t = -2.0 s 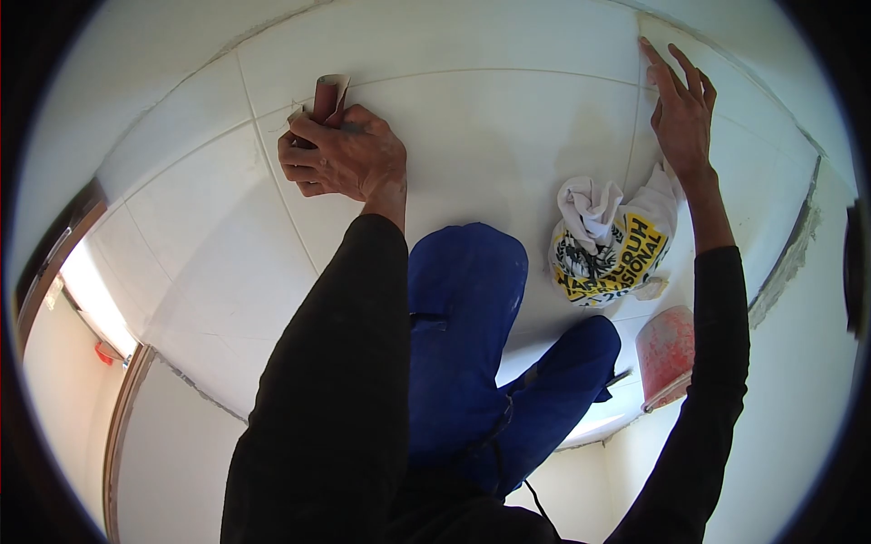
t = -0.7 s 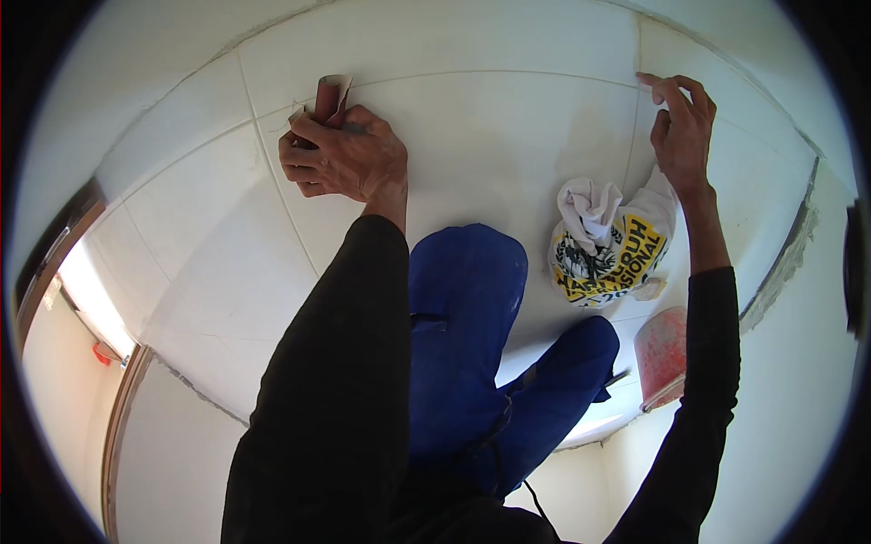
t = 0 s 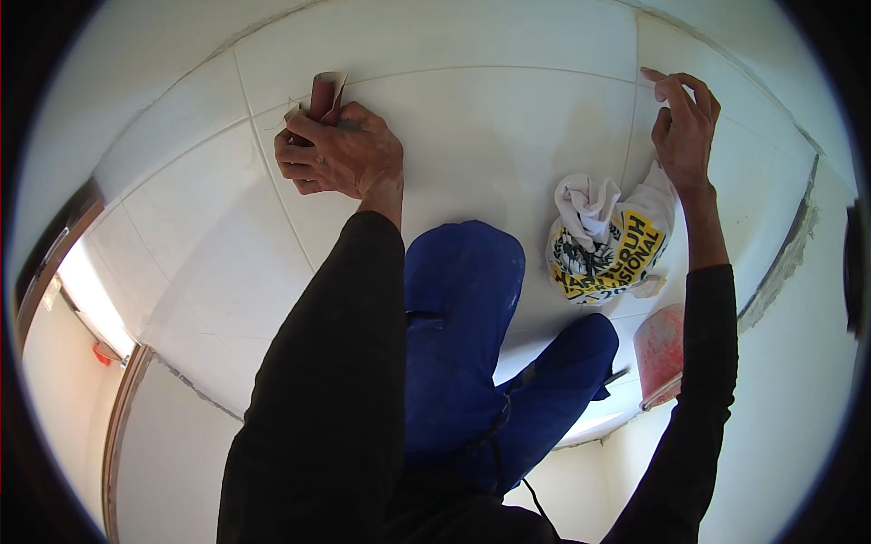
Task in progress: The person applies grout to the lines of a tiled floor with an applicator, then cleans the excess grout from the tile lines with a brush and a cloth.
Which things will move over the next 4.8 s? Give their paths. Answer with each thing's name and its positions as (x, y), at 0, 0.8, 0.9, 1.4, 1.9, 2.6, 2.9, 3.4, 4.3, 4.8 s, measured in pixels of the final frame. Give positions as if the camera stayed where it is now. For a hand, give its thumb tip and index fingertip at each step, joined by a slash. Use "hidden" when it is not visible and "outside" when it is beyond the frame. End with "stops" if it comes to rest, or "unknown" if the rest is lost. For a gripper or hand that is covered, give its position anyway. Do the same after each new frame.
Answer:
right hand: (672, 106)/(651, 84) (677, 95)/(654, 47) (678, 95)/(656, 48) (667, 85)/(639, 48) (690, 87)/(677, 64) (669, 81)/(644, 30) (684, 90)/(661, 40) (667, 61)/(640, 20) (657, 62)/(657, 42) (663, 74)/(662, 50)

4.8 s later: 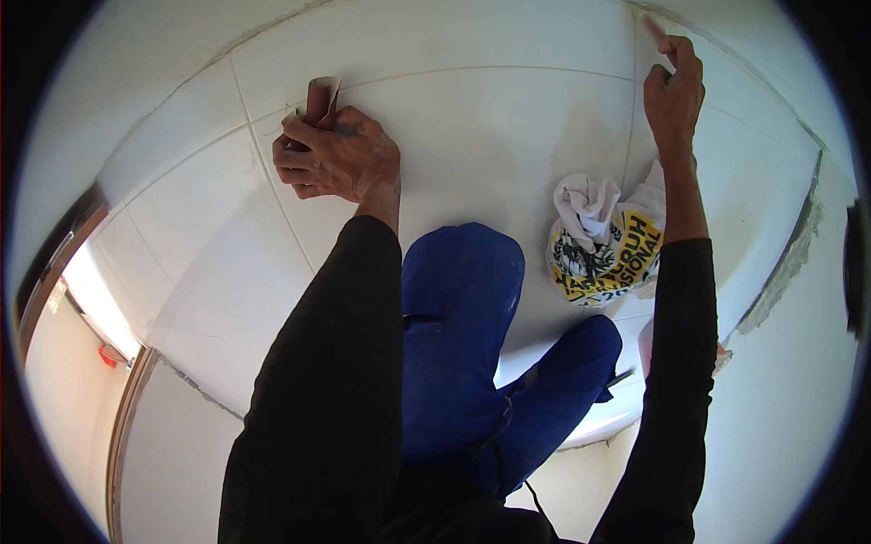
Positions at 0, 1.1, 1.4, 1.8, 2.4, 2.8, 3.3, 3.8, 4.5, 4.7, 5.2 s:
right hand: (662, 71)/(660, 46) (679, 78)/(653, 35) (668, 67)/(639, 28) (673, 85)/(651, 41) (671, 80)/(648, 43) (667, 75)/(638, 27) (672, 70)/(643, 30) (670, 85)/(641, 48) (682, 90)/(673, 64) (677, 96)/(673, 66) (666, 82)/(644, 33)

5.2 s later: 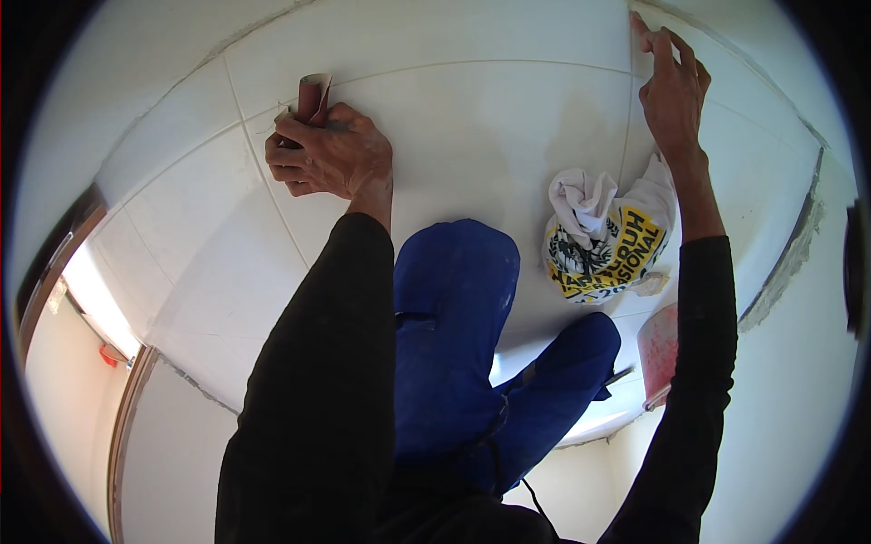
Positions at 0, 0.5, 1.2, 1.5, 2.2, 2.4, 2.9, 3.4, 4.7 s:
folded reddish-brown sandpaper: (306, 107) (308, 109) (306, 107) (313, 102) (296, 96) (292, 94) (304, 94) (300, 91) (318, 101)
left hand: (336, 110)/(287, 118) (336, 115)/(290, 119) (334, 113)/(287, 115) (335, 104)/(297, 110) (320, 98)/(284, 121) (324, 96)/(281, 111) (326, 96)/(280, 117) (323, 91)/(278, 116) (348, 102)/(293, 107)
right hand: (664, 76)/(640, 25) (683, 85)/(668, 42) (688, 144)/(713, 145) (642, 209)/(662, 200) (722, 386)/(723, 381) (712, 349)/(711, 340) (710, 310)/(711, 302) (711, 320)/(714, 316) (671, 69)/(664, 35)

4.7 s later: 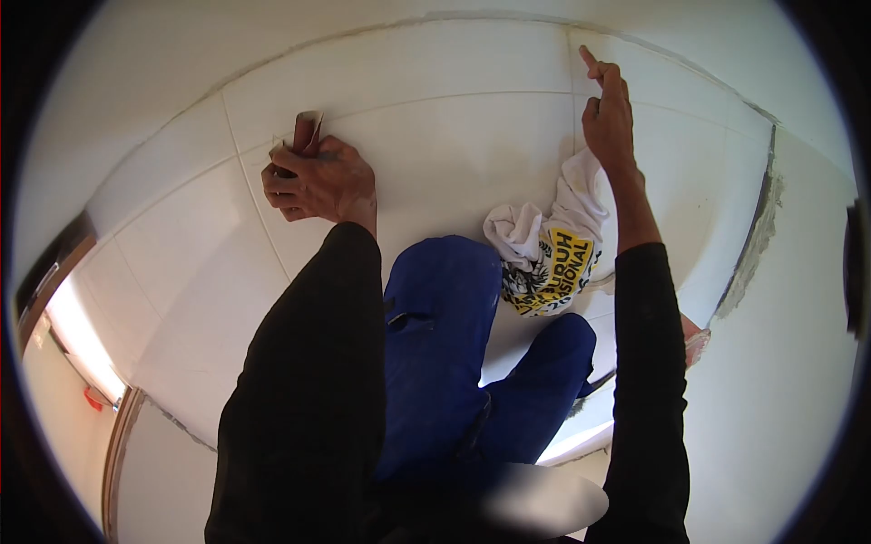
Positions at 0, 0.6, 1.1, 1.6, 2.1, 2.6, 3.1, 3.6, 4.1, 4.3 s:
right hand: (601, 103)/(593, 74) (595, 79)/(577, 47) (608, 91)/(586, 60) (613, 93)/(586, 64) (608, 91)/(588, 68) (607, 84)/(585, 58) (605, 84)/(576, 51) (608, 79)/(580, 43) (611, 90)/(579, 52) (601, 85)/(578, 46)

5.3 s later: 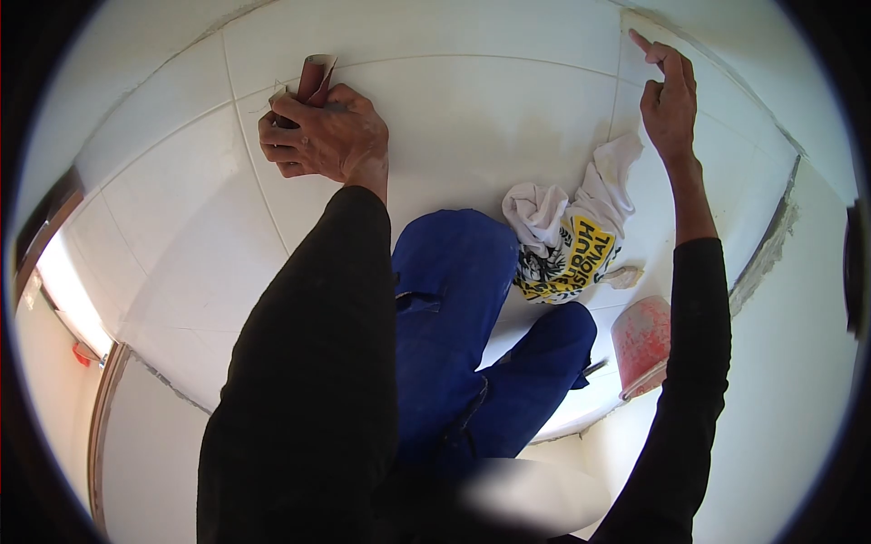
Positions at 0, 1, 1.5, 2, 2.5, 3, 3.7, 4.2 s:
right hand: (659, 83)/(648, 54) (663, 89)/(645, 42) (652, 61)/(629, 19) (658, 82)/(647, 59) (655, 85)/(645, 61) (662, 99)/(647, 50) (657, 104)/(638, 54) (666, 96)/(645, 47)

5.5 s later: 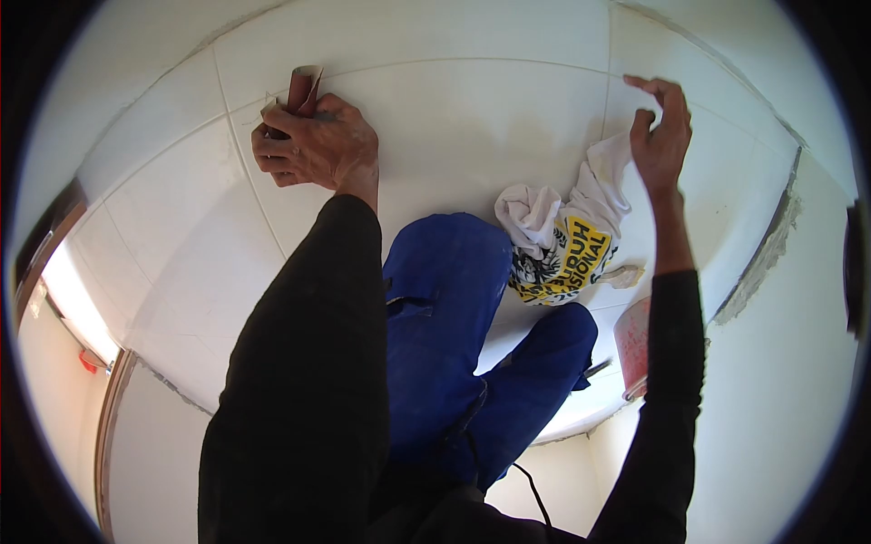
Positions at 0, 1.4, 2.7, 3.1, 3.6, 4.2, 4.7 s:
white cloth with yellow and black print: (563, 238) (546, 282) (593, 263) (595, 264) (596, 253) (593, 226) (606, 183)
folded reddish-brown sandpaper: (297, 98) (300, 119) stops
left hand: (325, 104)/(278, 111) (616, 229)/(592, 237) (648, 202)/(637, 196) (656, 238)/(665, 207) (648, 210)/(654, 191) (531, 76)/(523, 40) (455, 47)/(434, 6)
right hand: (650, 113)/(648, 89) (632, 299)/(639, 256) (663, 245)/(653, 238) (660, 240)/(643, 236) (658, 207)/(640, 189) (654, 141)/(664, 120) (648, 86)/(653, 41)

